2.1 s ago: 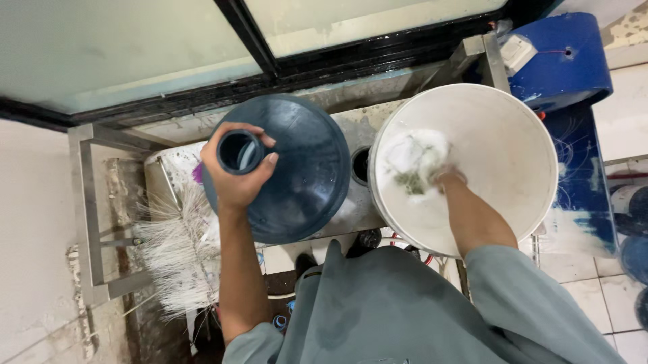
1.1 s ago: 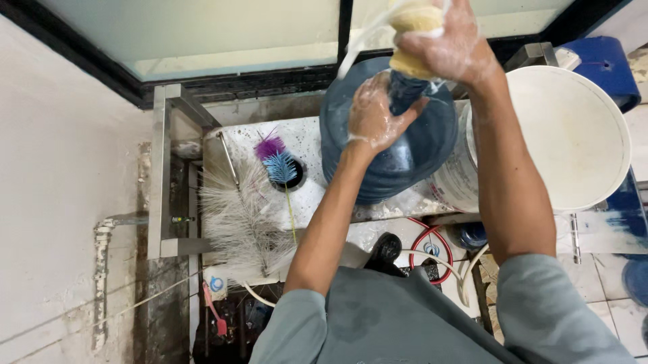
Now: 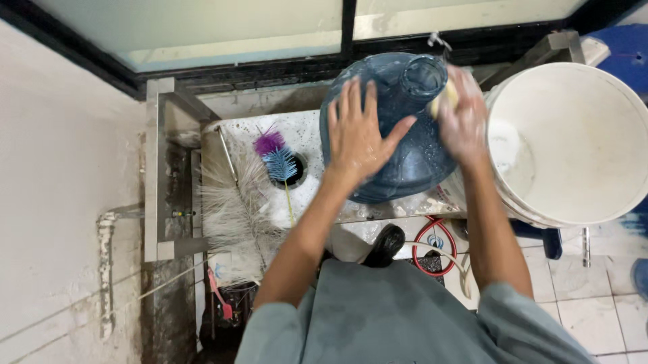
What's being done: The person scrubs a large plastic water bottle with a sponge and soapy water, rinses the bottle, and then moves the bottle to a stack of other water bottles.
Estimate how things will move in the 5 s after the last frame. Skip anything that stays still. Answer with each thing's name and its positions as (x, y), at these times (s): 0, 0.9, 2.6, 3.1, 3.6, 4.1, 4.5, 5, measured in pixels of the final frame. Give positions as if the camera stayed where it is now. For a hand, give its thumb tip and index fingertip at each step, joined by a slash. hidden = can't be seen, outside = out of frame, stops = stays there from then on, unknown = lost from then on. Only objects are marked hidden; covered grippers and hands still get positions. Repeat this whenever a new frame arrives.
large blue plastic water bottle: (393, 129) (399, 130) (330, 168) (308, 171) (298, 180) (294, 161) (290, 168) (319, 184)
yellow sponge: (444, 97) (435, 145) (515, 115) (323, 107) (343, 116) (381, 161) (378, 98) (407, 129)
left hand: (408, 120)/(372, 82) (422, 129)/(385, 76) (228, 177)/(209, 163) (228, 174)/(212, 165) (205, 194)/(191, 183) (186, 187)/(180, 181) (183, 187)/(175, 181) (199, 199)/(200, 192)
right hand: (437, 97)/(439, 69) (438, 141)/(442, 118) (525, 105)/(510, 109) (328, 113)/(326, 107) (341, 117)/(352, 112) (376, 166)/(394, 156) (374, 101)/(384, 89) (410, 132)/(404, 121)

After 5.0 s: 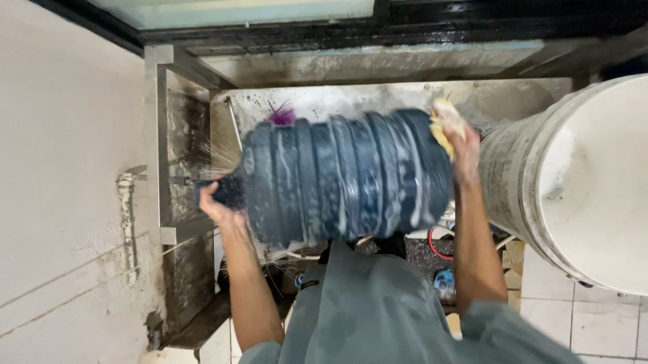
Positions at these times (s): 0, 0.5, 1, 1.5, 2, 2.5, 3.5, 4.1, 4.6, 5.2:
large blue plastic water bottle: (339, 179) (337, 168) (334, 190) (331, 167) (326, 168) (330, 167) (316, 165) (321, 180) (317, 170) (315, 160)
yellow sponge: (446, 125) (400, 117) (354, 109) (300, 206) (302, 172) (357, 97) hidden (346, 123) (306, 131) (332, 160)
left hand: (214, 184)/(216, 176) (212, 168)/(221, 163) (213, 189)/(208, 177) (209, 175)/(214, 170) (204, 175)/(212, 173) (205, 179)/(212, 174) (192, 173)/(203, 167) (194, 185)/(192, 178) (196, 180)/(195, 177) (191, 181)/(199, 178)
right hand: (448, 130)/(442, 115) (429, 179)/(426, 171) (348, 110)/(357, 110) (291, 231)/(286, 202) (296, 185)/(304, 159) (352, 96)/(368, 90) (425, 168)/(414, 170) (346, 116)/(358, 109) (306, 131)/(318, 103) (322, 159)/(338, 146)

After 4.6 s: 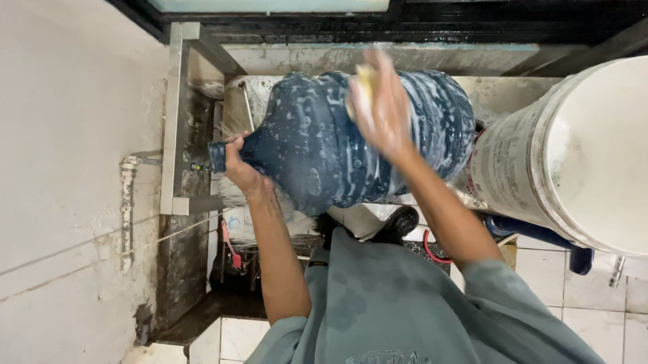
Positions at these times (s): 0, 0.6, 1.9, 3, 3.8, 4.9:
large blue plastic water bottle: (356, 140) (354, 130) (365, 170) (352, 126) (345, 139) (343, 148)
yellow sponge: (360, 91) (377, 125) (456, 117) (355, 186) (401, 104) (452, 175)
left hand: (238, 142)/(237, 139) (233, 142)/(239, 141) (241, 175)/(244, 165) (231, 130)/(236, 126) (225, 158)/(234, 152) (207, 126)/(212, 124)
right hand: (361, 91)/(375, 64) (368, 124)/(384, 112) (470, 113)/(456, 102) (348, 183)/(355, 185) (413, 98)/(417, 104) (468, 164)/(449, 158)

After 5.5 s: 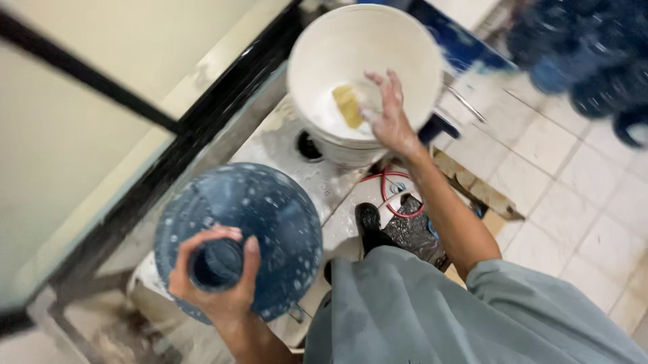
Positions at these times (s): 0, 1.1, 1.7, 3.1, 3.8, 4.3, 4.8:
large blue plastic water bottle: (239, 243) (616, 102) outside outside outside outside outside
left hand: (252, 235)/(222, 232) outside outside outside outside outside outside
right hand: (360, 103)/(368, 70) (613, 169)/(618, 169) (636, 97)/outside outside (637, 70)/outside (647, 79)/outside outside

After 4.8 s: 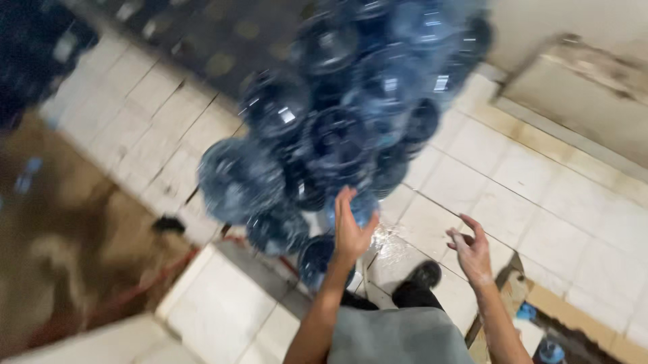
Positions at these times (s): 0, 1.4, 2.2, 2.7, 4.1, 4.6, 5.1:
left hand: (375, 213)/(348, 187) outside outside outside unknown
right hand: (454, 232)/(461, 215) outside outside outside outside outside outside

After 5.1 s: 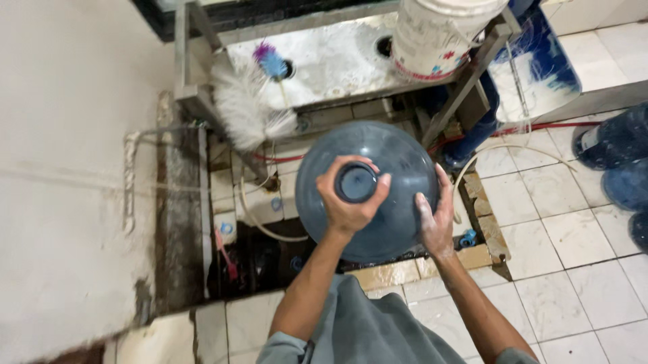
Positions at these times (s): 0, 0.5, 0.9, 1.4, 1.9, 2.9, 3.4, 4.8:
yellow sponge: hidden hidden outside (452, 47) (449, 48) outside outside outside
large blue plastic water bottle: (368, 192) (360, 24) outside outside outside outside outside outside
left hand: (386, 175)/(369, 162) outside outside outside outside outside outside outside
right hand: (418, 195)/(439, 166) (524, 51)/(539, 38) outside (448, 38)/(458, 36) (435, 36)/(438, 46) outside outside outside

